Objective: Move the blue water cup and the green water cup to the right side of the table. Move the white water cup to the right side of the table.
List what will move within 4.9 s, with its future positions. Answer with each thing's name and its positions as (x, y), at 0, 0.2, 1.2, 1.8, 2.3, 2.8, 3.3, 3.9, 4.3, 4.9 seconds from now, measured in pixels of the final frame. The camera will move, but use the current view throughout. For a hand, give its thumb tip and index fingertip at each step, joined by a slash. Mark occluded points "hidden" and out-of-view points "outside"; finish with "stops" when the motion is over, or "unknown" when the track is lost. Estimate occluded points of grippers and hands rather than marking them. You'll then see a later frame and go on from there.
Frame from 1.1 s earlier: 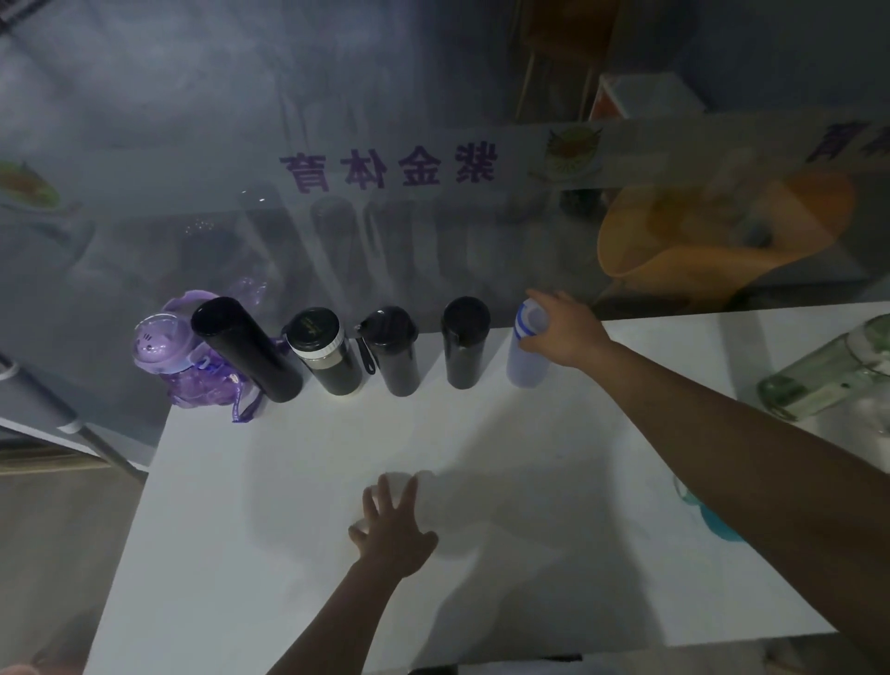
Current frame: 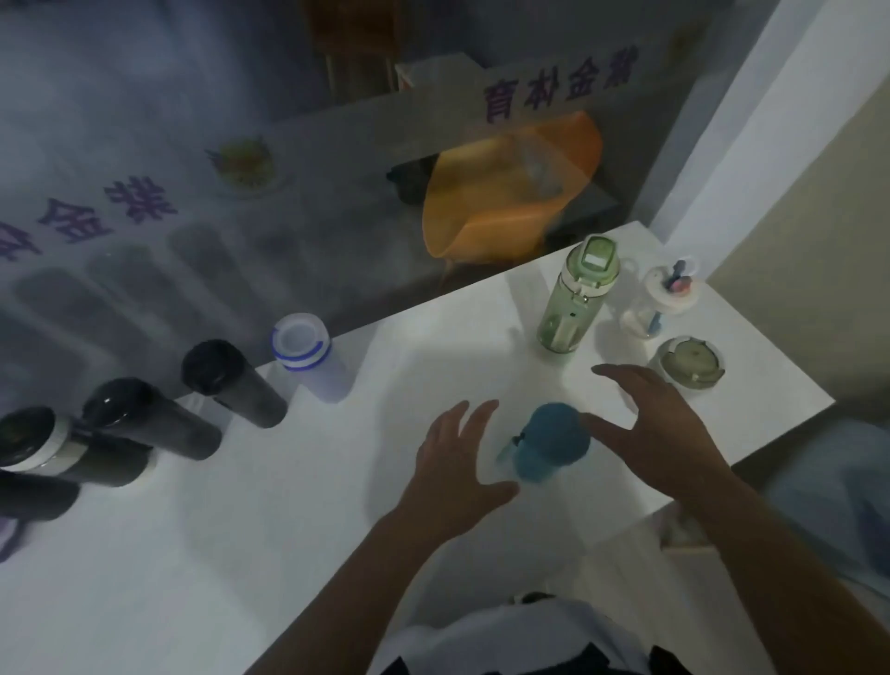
blue water cup: (548, 443) (546, 441) (386, 339) stops
green water bottle: (578, 295) (578, 295) (578, 295) (578, 295) (578, 295) (567, 304) (469, 290) (458, 292) (458, 298) (461, 291)
left hand: (520, 480)/(495, 396) (585, 469)/(567, 384) (419, 330)/(395, 293) (413, 333)/(397, 291) (440, 356)/(398, 309) (453, 514)/(408, 469) (444, 520)/(407, 471) (443, 524)/(408, 470) (442, 521)/(404, 473) (549, 446)/(511, 405)
right hand: (583, 417)/(593, 368) (597, 397)/(605, 351) (604, 446)/(588, 406) (602, 448)/(588, 409) (604, 384)/(592, 341) (574, 295)/(571, 239) (466, 278)/(458, 225) (440, 282)/(442, 228) (435, 281)/(447, 226) (653, 339)/(662, 304)

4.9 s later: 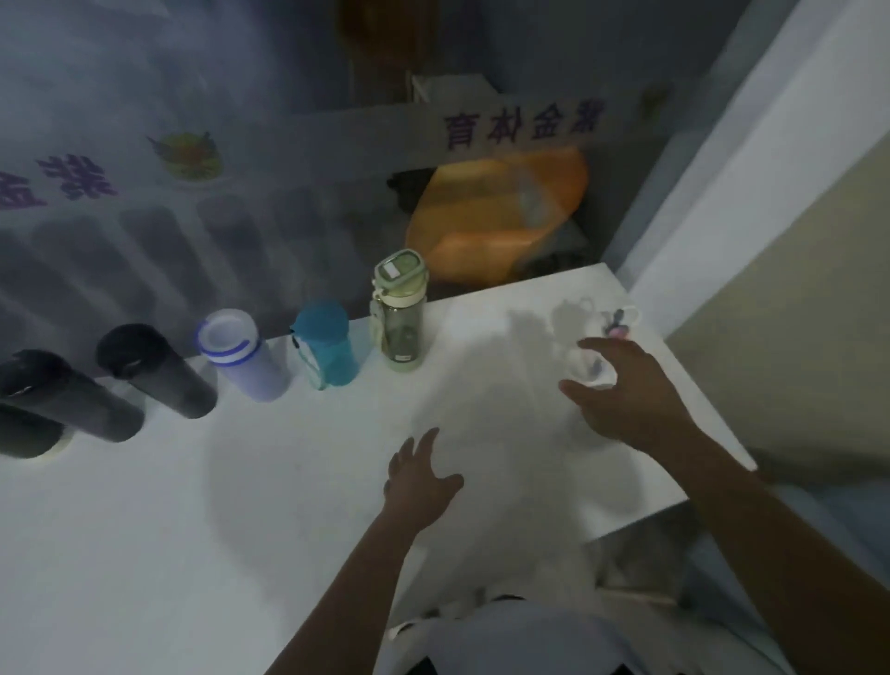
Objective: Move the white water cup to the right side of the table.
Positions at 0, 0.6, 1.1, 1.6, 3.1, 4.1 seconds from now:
clear cup with olive lid: hidden (590, 400) (499, 316) (470, 316) (473, 309) (473, 309)
white cup with cartoon lid: (610, 335) (610, 335) (610, 335) (610, 335) (631, 326) (555, 287)
left hand: (460, 474)/(433, 428) (447, 484)/(415, 443) (446, 507)/(419, 457) (445, 516)/(416, 465) (493, 491)/(465, 442) (492, 499)/(467, 450)
right hand: (557, 383)/(576, 349) (582, 432)/(568, 377) (497, 331)/(477, 286) (470, 323)/(446, 285) (592, 354)/(616, 308) (518, 299)/(558, 263)

